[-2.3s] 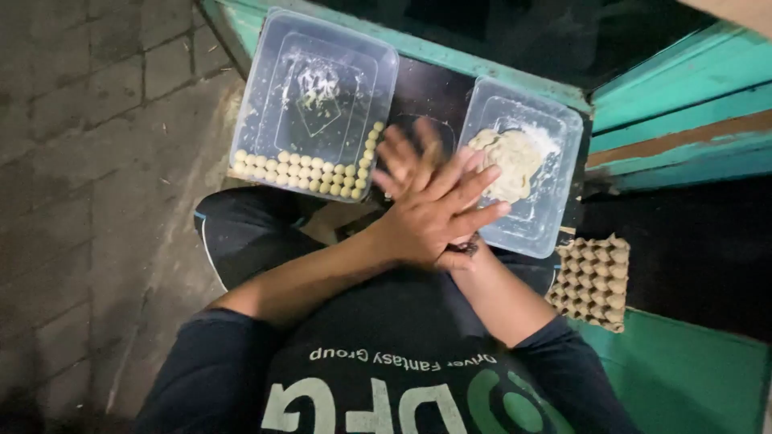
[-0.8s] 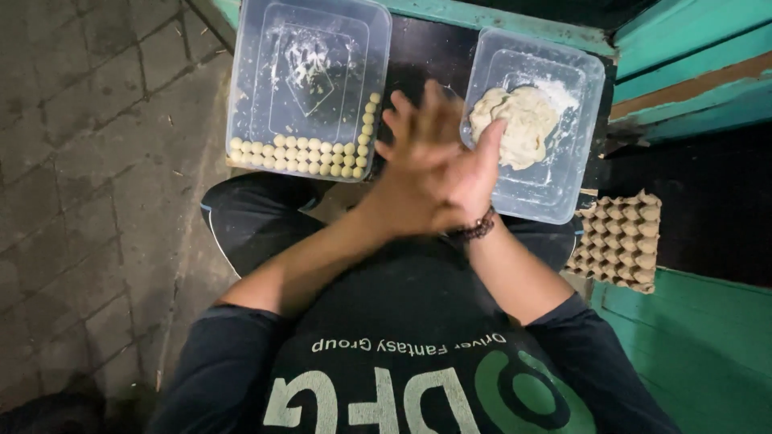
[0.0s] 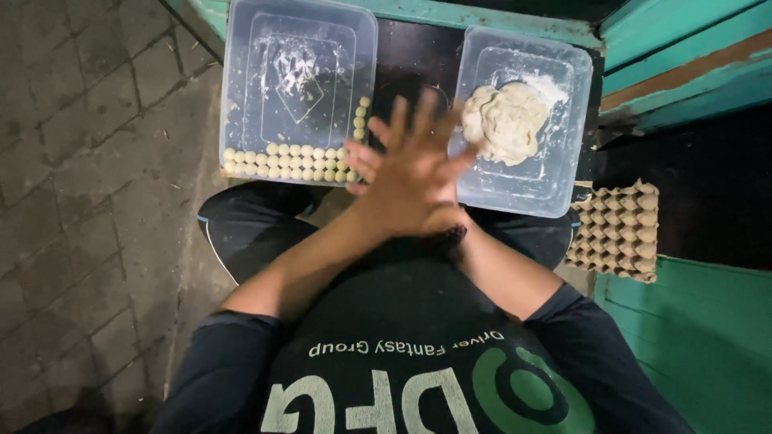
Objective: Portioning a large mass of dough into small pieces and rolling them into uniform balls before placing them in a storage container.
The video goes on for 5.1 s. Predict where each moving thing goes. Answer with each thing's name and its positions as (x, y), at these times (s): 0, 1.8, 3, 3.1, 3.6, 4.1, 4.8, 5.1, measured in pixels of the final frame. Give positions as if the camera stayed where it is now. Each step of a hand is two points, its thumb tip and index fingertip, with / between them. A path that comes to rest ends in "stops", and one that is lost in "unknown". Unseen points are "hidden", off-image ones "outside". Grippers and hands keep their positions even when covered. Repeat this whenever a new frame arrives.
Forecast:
small dough ball: hidden hidden hidden hidden hidden (333, 133) (296, 141) (282, 144)
left hand: (459, 221)/(481, 140) (416, 196)/(424, 126) (449, 187)/(452, 102) (454, 204)/(466, 112) (420, 154)/(411, 108) (341, 139)/(336, 130) (261, 150)/(262, 142) (262, 150)/(265, 143)
right hand: (480, 126)/(410, 107) (476, 117)/(415, 102) (466, 148)/(434, 94) (482, 149)/(451, 109) (400, 162)/(392, 135) (436, 118)/(401, 113) (565, 142)/(551, 140) (562, 160)/(558, 160)

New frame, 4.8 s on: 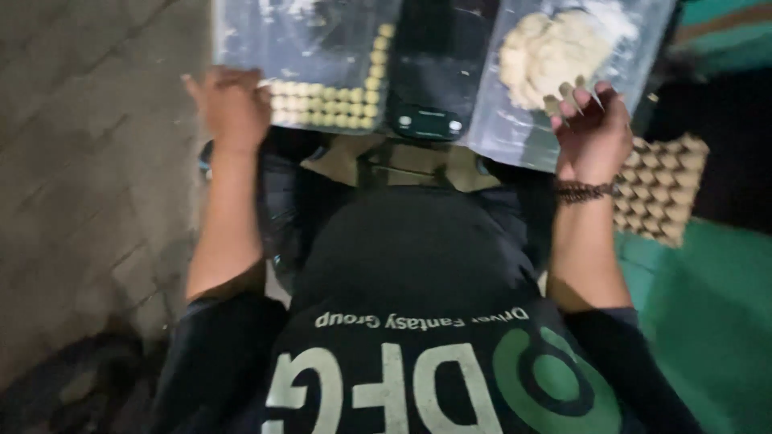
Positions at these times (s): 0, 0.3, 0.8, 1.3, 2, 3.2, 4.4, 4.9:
small dough ball: (304, 83) (289, 85) (266, 89) stops
small dough ball: hidden hidden hidden hidden hidden hidden (475, 89) (446, 85)
left hand: (263, 91)/(263, 81) (264, 90)/(266, 81) (343, 138)/(347, 140) (373, 176)/(380, 169) stops
right hand: (617, 96)/(600, 91) (605, 115)/(602, 115) (548, 101)/(570, 98) (567, 115)/(584, 102) (561, 106)/(564, 105) (559, 122)/(570, 105) (479, 93)/(474, 84) (461, 88)/(449, 83)

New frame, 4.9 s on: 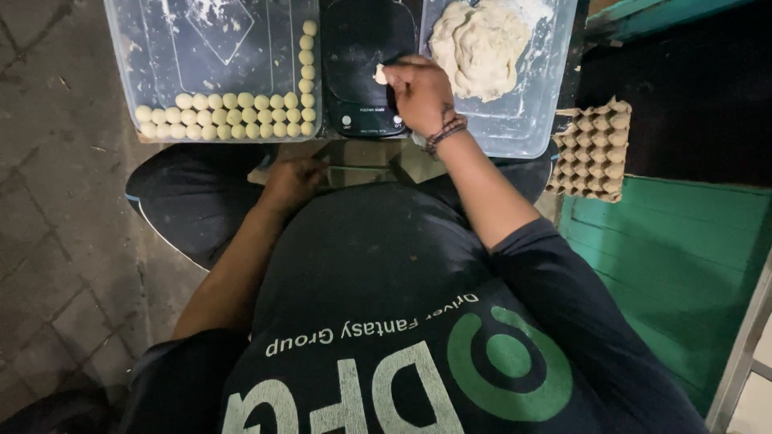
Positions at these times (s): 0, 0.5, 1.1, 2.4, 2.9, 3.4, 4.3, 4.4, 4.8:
left hand: (319, 177)/(326, 168) (321, 177)/(324, 170) (320, 178)/(326, 168) (418, 184)/(427, 84) (415, 182)/(415, 79) (414, 191)/(421, 70) (442, 193)/(459, 96) (435, 182)/(449, 83) (419, 178)/(437, 64)
right hand: (395, 77)/(383, 73) (429, 153)/(433, 143) (406, 112)/(405, 100) (397, 82)/(338, 77) (427, 109)/(360, 107) (450, 194)/(465, 105) (453, 59)/(363, 17) (446, 64)/(359, 23) (452, 58)/(378, 30)

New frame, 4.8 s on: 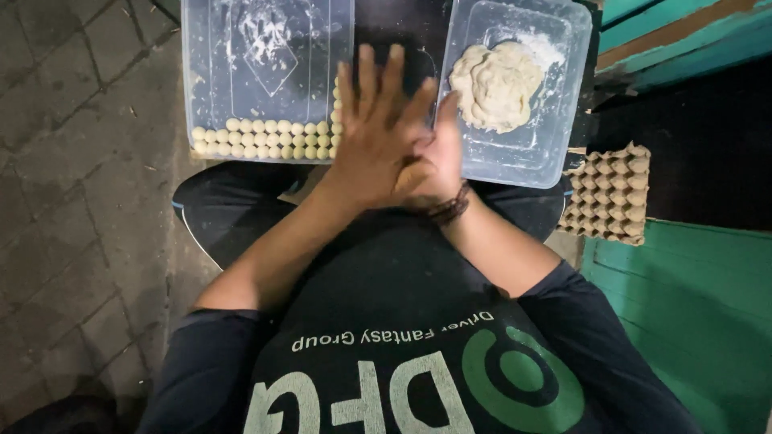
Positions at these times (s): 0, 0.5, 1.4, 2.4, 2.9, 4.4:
left hand: (432, 192)/(451, 95) (451, 197)/(465, 109) (435, 172)/(436, 76) (449, 181)/(451, 106) (437, 163)/(432, 69) (435, 189)/(434, 100)
right hand: (467, 92)/(402, 67) (459, 96)/(381, 65) (450, 132)/(406, 93) (465, 86)/(385, 53) (450, 159)/(433, 98) (444, 91)/(363, 88)

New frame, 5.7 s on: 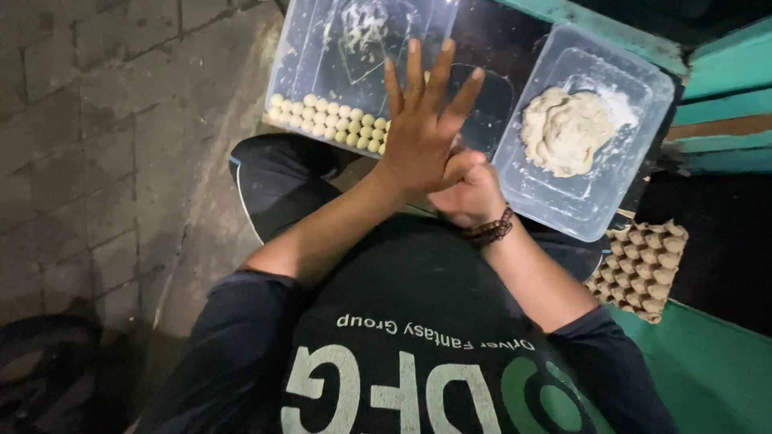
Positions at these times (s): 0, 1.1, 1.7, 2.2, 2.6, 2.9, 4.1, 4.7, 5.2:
left hand: (484, 168)/(481, 77) (299, 98)/(301, 101) (294, 103)/(298, 84) (495, 222)/(506, 220) (605, 417)/(681, 320) (545, 398)/(629, 295) (393, 188)/(382, 194) stops
right hand: (461, 138)/(436, 107) (538, 151)/(516, 149) (576, 188)/(579, 187) (563, 163)/(574, 172) (565, 170)/(578, 171) (575, 162)/(576, 168) (558, 167)/(567, 167) (566, 166)/(567, 173) (566, 171)/(579, 173)

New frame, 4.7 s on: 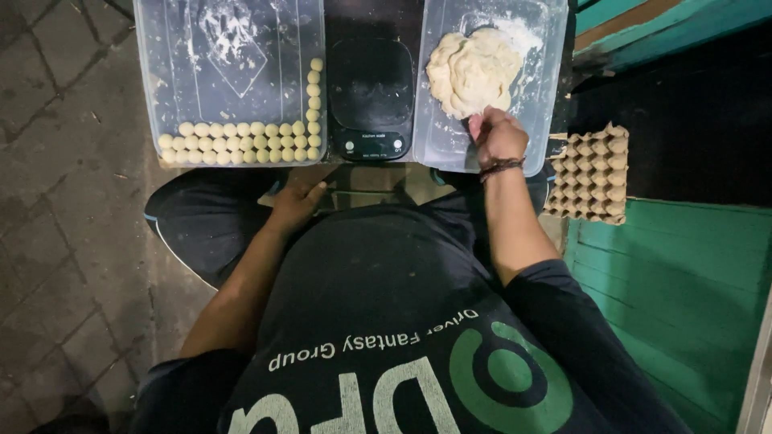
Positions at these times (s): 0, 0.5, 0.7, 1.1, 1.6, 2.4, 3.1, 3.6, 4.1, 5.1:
small dough piece: hidden hidden hidden hidden hidden hidden (404, 101) (380, 103) stops
right hand: (490, 108)/(494, 115) (492, 113)/(505, 112) (482, 112)/(499, 111) (484, 117)/(490, 113) (477, 114)/(491, 108) (504, 101)/(507, 100) (403, 110)/(398, 97) (390, 103)/(379, 100) (426, 101)/(418, 95) (497, 103)/(495, 102)

